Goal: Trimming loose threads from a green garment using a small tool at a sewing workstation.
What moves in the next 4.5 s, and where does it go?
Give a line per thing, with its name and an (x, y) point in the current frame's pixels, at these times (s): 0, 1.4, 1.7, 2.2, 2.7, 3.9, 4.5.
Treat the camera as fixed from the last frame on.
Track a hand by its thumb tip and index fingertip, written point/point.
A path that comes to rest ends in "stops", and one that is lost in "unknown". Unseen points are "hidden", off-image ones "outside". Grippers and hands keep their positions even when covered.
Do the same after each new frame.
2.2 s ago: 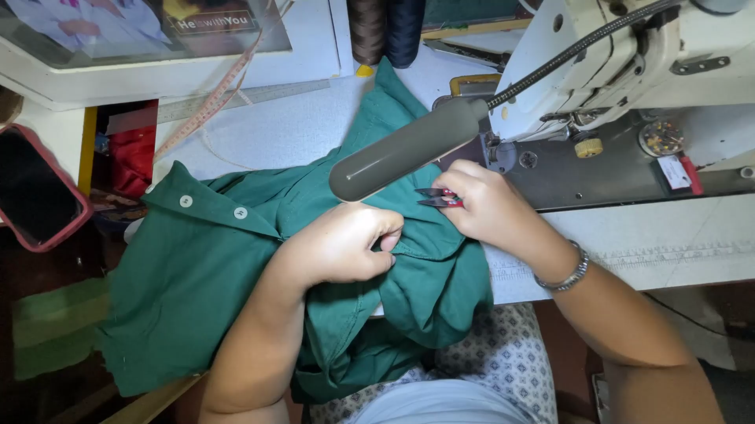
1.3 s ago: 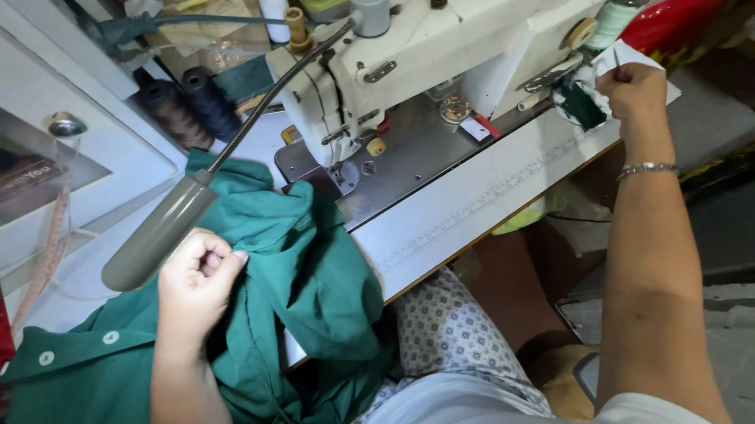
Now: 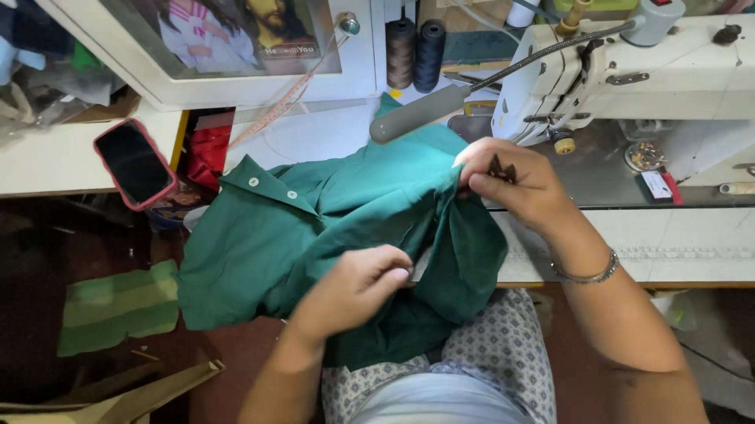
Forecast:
green garment: (348, 230) (636, 351) (447, 305) (428, 260) (425, 241) (432, 229) (432, 231)
red thread snips: (503, 172) hidden hidden (477, 172) (492, 173) (466, 165) (459, 170)
left hand: (404, 269)/(416, 268) (597, 412)/(589, 385) (336, 223)/(336, 236) (392, 164)/(388, 129) (394, 158)/(392, 140) (413, 166)/(394, 160) (407, 166)/(403, 160)
right hand: (465, 176)/(461, 185) (711, 311)/(697, 292) (500, 208)/(491, 206) (464, 171)/(458, 164) (470, 173)/(462, 169) (441, 180)/(439, 169) (458, 175)/(445, 175)

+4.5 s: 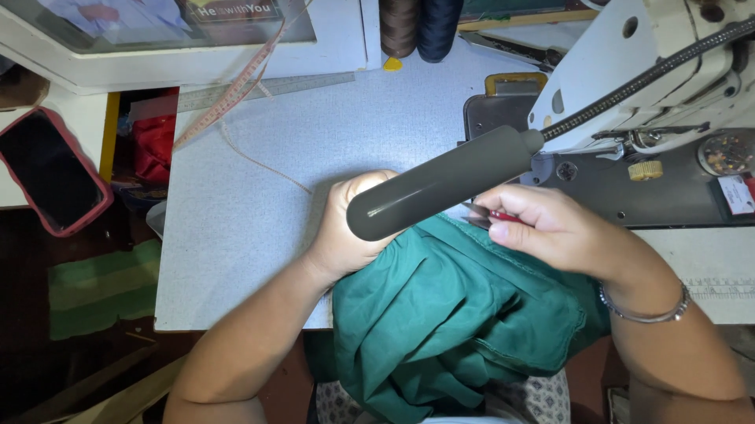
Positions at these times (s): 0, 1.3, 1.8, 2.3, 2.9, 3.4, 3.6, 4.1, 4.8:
red thread snips: (493, 216) (477, 230) (469, 230) (464, 232) (463, 234) (459, 234) (460, 234) (457, 232) (483, 219)
left hand: (417, 211)/(412, 203) (437, 232)/(429, 193) (437, 233)/(428, 193) (436, 235)/(429, 194) (437, 235)/(430, 193) (439, 236)/(436, 202) (438, 236)/(437, 203) (441, 234)/(443, 219) (431, 225)/(417, 187)
right hand: (493, 227)/(471, 217) (482, 239)/(456, 220) (476, 237)/(449, 221) (472, 234)/(449, 227) (469, 238)/(443, 225) (468, 237)/(443, 227) (468, 236)/(441, 227) (467, 235)/(444, 225) (468, 230)/(455, 212)

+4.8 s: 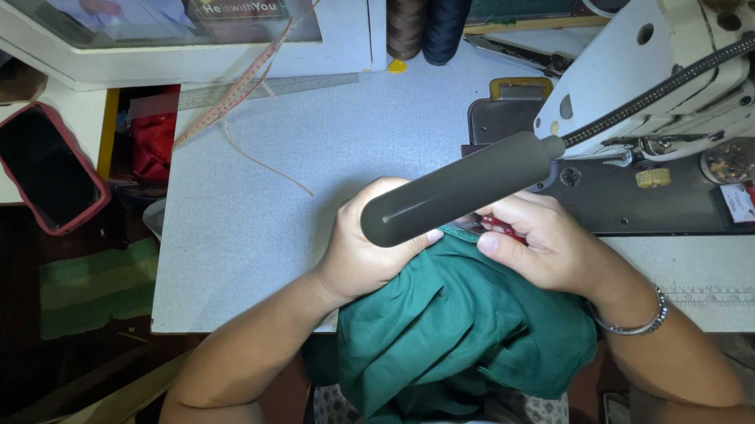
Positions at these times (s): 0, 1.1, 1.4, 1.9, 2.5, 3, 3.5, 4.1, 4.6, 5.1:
red thread snips: (490, 225) (463, 230) (469, 233) (463, 233) (462, 233) (463, 224) (525, 218) (474, 229) (471, 227) (463, 228)
left hand: (437, 231)/(424, 192) (434, 226)/(422, 202) (430, 226)/(419, 205) (432, 226)/(420, 205) (436, 233)/(425, 207) (434, 235)/(423, 205) (432, 226)/(411, 192) (437, 225)/(414, 191) (437, 227)/(416, 195) (437, 229)/(414, 198)
right hand: (474, 236)/(461, 218) (461, 231)/(451, 226) (468, 236)/(456, 227) (461, 230)/(448, 227) (461, 231)/(448, 229) (475, 223)/(458, 222) (499, 228)/(494, 215) (476, 234)/(446, 214) (472, 234)/(447, 221) (470, 231)/(445, 217)

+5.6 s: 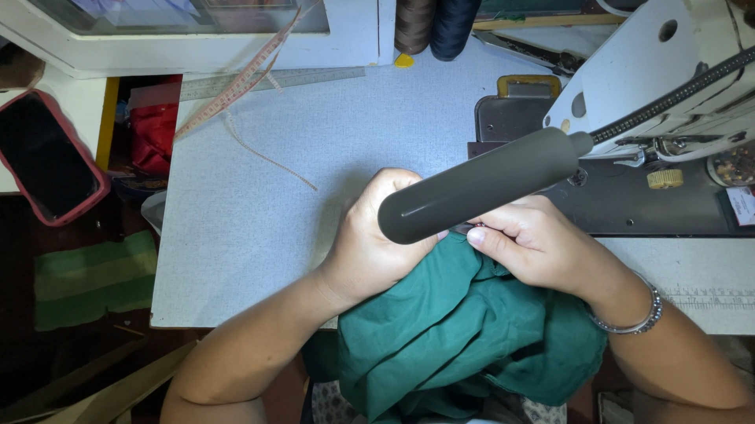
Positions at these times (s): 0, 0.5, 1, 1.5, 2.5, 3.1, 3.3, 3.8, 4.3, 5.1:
red thread snips: (471, 227) (467, 227) (472, 221) (473, 226) (468, 223) (472, 225) (468, 225) (461, 229) (456, 232) hidden
left hand: (445, 226)/(426, 195) (444, 228)/(426, 194) (445, 233)/(420, 182) (437, 223)/(421, 187) (435, 240)/(419, 180) (438, 231)/(425, 188) (437, 233)/(427, 190) stops
right hand: (471, 231)/(450, 224) (472, 230)/(445, 223) (480, 224)/(457, 214) (475, 229)/(450, 221) (475, 221)/(499, 240) (469, 228)/(469, 241) (469, 227)/(471, 240) (470, 233)/(445, 213) (467, 234)/(440, 210) (462, 217)/(445, 207)

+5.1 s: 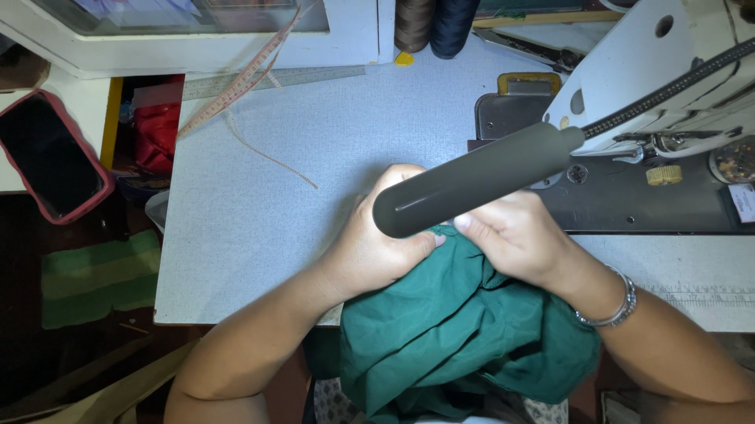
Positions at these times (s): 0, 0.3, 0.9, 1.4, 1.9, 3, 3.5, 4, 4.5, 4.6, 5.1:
green garment: (458, 316) (462, 319) (480, 312) (481, 315) (479, 317) (444, 292) (450, 318) (469, 344) (436, 333) (429, 317) (418, 306)
red thread snips: hidden hidden (516, 202) (515, 210) (496, 225) (575, 269) (563, 324) (609, 319) (618, 300) (619, 290) (638, 295)
left hand: (434, 235)/(430, 185) (429, 227)/(421, 176) (433, 246)/(435, 192) (439, 236)/(449, 206) (449, 229)/(436, 243) (413, 201)/(422, 173) (370, 193)/(375, 161) (392, 379)/(394, 371) (293, 142)/(325, 109) (385, 181)/(398, 170) (442, 268)/(444, 235)
right hand: (461, 214)/(443, 204) (449, 222)/(434, 200) (493, 212)/(487, 199) (489, 217)/(489, 205) (481, 228)/(464, 210) (534, 269)/(528, 254) (577, 324)/(549, 310) (592, 318)/(586, 309) (596, 293)/(586, 294) (595, 287)/(586, 289) (608, 294)/(596, 292)

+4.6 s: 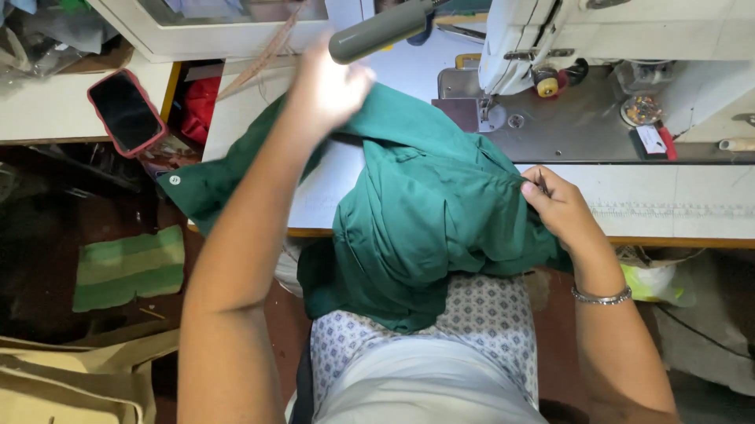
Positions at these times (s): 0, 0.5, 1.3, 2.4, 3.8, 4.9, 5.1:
green garment: (395, 200) (389, 201) (365, 160) (361, 148) stops
red thread snips: (541, 185) (551, 181) (493, 126) (442, 122) (446, 130) (433, 125) (432, 123)
left hand: (358, 80)/(366, 71) (407, 169)/(408, 145) (373, 89)/(374, 64) (396, 111)/(362, 103) (398, 110)/(375, 102) (399, 120)/(392, 94) (400, 118)/(393, 92)
right hand: (524, 184)/(519, 189) (529, 182)/(523, 185) (480, 121)/(475, 123) (437, 135)/(430, 111) (444, 142)/(435, 124) (423, 142)/(419, 129) (419, 140)/(417, 129)

